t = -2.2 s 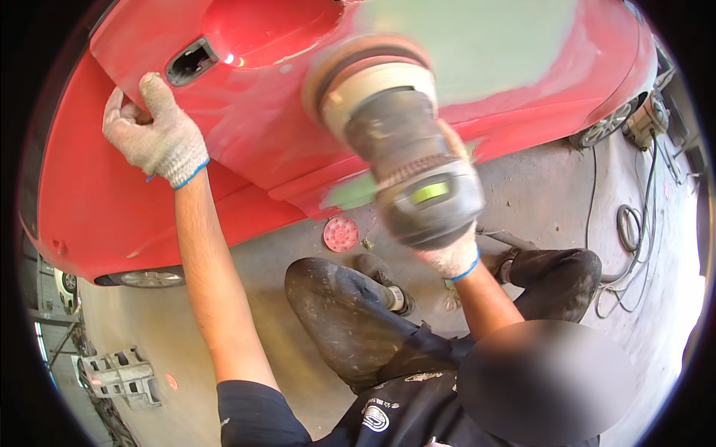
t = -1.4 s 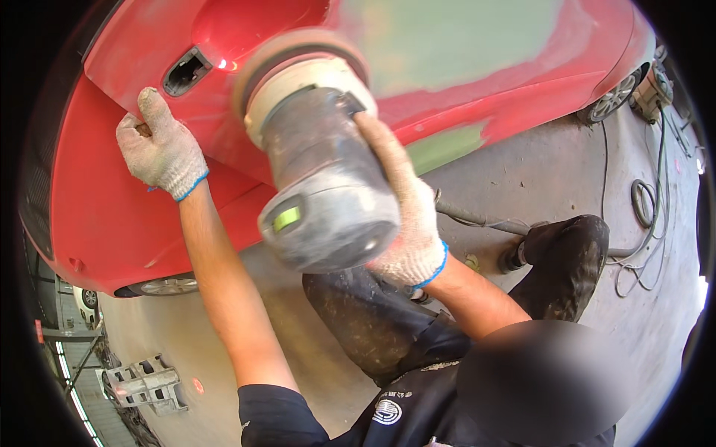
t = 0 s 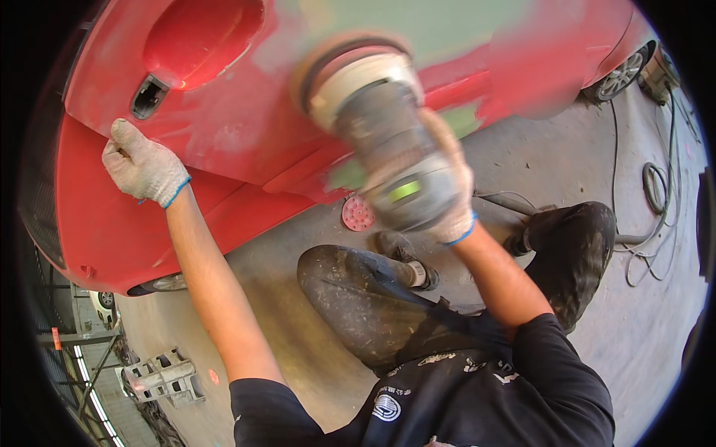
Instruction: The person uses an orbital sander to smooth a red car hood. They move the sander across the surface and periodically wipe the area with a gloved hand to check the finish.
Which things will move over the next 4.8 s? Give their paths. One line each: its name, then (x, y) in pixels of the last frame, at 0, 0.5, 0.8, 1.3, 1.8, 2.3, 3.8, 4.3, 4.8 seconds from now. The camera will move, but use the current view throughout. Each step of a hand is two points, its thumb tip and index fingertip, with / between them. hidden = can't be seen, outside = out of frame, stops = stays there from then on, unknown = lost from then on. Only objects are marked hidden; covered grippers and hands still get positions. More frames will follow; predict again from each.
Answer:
black and grey orbital sander: (380, 132) (570, 76) (592, 101) (599, 113) (596, 115) (583, 148) (586, 111) (591, 106) (566, 83)
left hand: (115, 120)/(126, 135) (300, 78)/(243, 20) (384, 45)/outside (281, 144)/(296, 93) (305, 137)/(341, 95) (289, 148)/(341, 111) (227, 152)/(223, 101) outside (337, 53)/outside
right hand: (421, 176)/(420, 114) (563, 113)/(557, 102) (590, 132)/(584, 125) (597, 139)/(594, 137) (595, 137)/(589, 132) (588, 114)/(583, 110) (592, 129)/(587, 126) (590, 132)/(586, 130) (561, 123)/(556, 107)

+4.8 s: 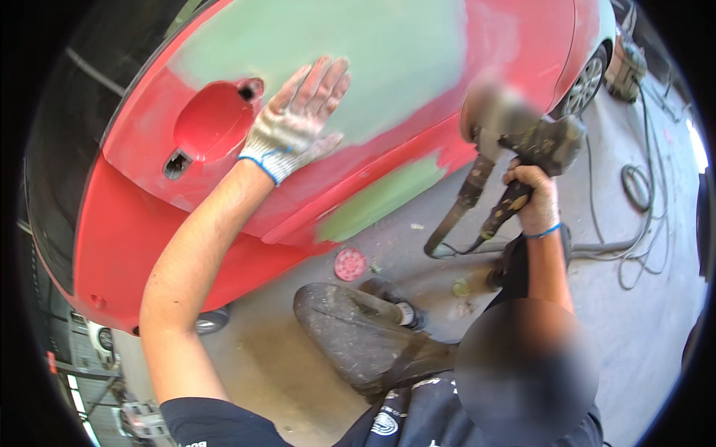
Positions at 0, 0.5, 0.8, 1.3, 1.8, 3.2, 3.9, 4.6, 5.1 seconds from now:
black and grey orbital sander: (522, 134) (428, 106) (406, 87) (446, 66) (513, 55) (529, 64) (455, 79) (384, 86) (364, 91)
left hand: (335, 131)/(344, 73) (273, 201)/(267, 157) (279, 201)/(270, 161) (286, 25)/outside (328, 129)/(319, 69) (365, 101)/(382, 45) (216, 181)/(210, 135) (248, 148)/(230, 123) (245, 151)/(226, 125)
right hand: (520, 170)/(517, 158) (419, 158)/(437, 132) (405, 133)/(425, 102) (450, 114)/(459, 74) (503, 93)/(506, 89) (519, 93)/(519, 91) (443, 129)/(462, 100) (374, 156)/(394, 101) (354, 159)/(375, 86)

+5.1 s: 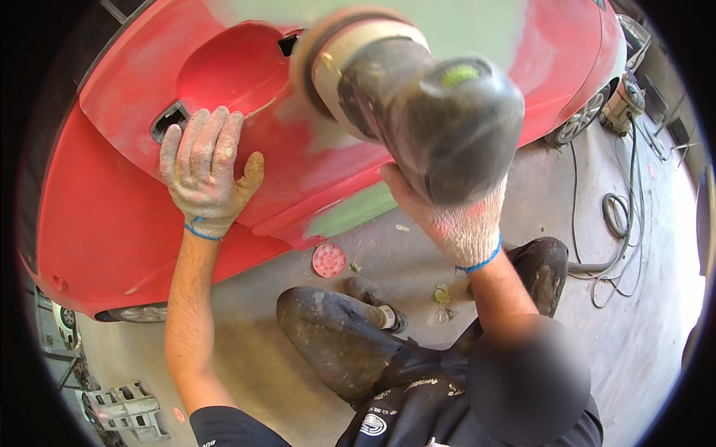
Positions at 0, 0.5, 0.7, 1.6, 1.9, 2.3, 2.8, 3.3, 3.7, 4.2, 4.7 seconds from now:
black and grey orbital sander: (408, 103) (459, 98) (512, 106) (521, 110) (562, 129) (581, 154) (582, 155) (566, 152) (492, 123) (411, 154) (408, 159)
left hand: (252, 145)/(235, 113) (253, 144)/(232, 111) (246, 148)/(222, 114) (271, 96)/(265, 36) (411, 40)/outside (327, 134)/(372, 79) (344, 127)/(383, 76) (289, 171)/(319, 122) (236, 220)/(247, 177) (448, 268)/(387, 190) (458, 251)/(367, 178)
right hand: (385, 176)/(421, 99) (438, 167)/(476, 106) (477, 143)/(496, 121) (505, 131)/(511, 124) (553, 117)/(544, 120) (574, 128)/(560, 135) (574, 132)/(561, 137) (551, 134)/(543, 131) (471, 158)/(486, 134) (390, 220)/(408, 160) (394, 223)/(435, 143)

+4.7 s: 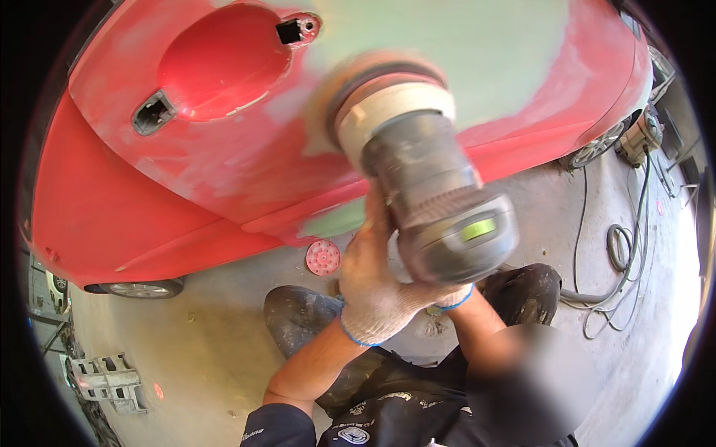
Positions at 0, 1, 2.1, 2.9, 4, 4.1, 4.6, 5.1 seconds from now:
black and grey orbital sander: (416, 168) (412, 122) (579, 35) outside outside outside outside (189, 38)
left hand: (457, 274)/(369, 184) (444, 226)/(397, 158) (364, 70)/outside (403, 270)/(401, 253) (408, 275)/(405, 254) (407, 260)/(404, 236) (168, 111)/(158, 148) (179, 105)/(165, 150)
right hand: (392, 236)/(447, 154) (407, 193)/(471, 116) (573, 56)/(596, 58) unknown

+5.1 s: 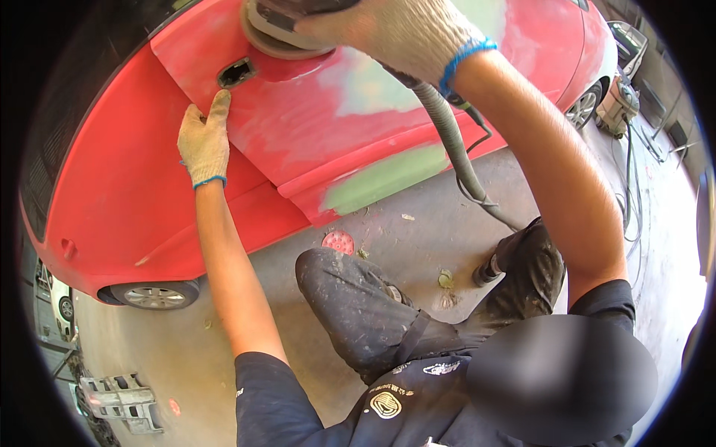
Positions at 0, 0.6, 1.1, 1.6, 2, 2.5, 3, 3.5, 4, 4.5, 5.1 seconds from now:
black and grey orbital sander: (296, 20) (284, 16) (491, 10) (393, 13) (295, 18) (475, 39) outside outside (406, 77) (470, 208) (473, 224)
left hand: (221, 91)/(203, 131) (219, 90)/(201, 128) (216, 93)/(181, 111) (215, 93)/(193, 120) (215, 93)/(197, 131) (210, 94)/(194, 132) (209, 94)/(194, 129) (206, 92)/(189, 129) (229, 135)/(214, 139) (423, 200)/(407, 177) (459, 213)/(439, 187)
right hand: (256, 40)/(263, 11) (269, 18)/(287, 2) outside outside (274, 23)/outside outside outside (275, 10)/outside (401, 116)/(420, 76) (500, 238)/(477, 225) (475, 226)/(460, 219)

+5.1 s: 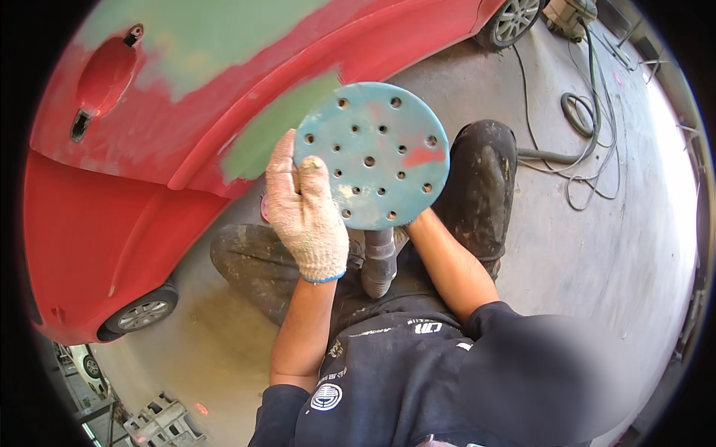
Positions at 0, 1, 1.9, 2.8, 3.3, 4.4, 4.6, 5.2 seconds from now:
black and grey orbital sander: (371, 156) (338, 164) (370, 66) outside hidden (105, 16) outside hidden
left hand: (316, 157)/(294, 131) (314, 151)/(273, 121) (260, 176)/(214, 150) (173, 23)/(103, 24) (116, 81)/(76, 83) (78, 134)/(86, 152) (80, 134)/(77, 155) (76, 144)/(82, 174)
right hand: (388, 154)/(371, 149) (367, 180)/(357, 178) (391, 129)/(386, 116) outside outside (113, 44)/outside outside unknown

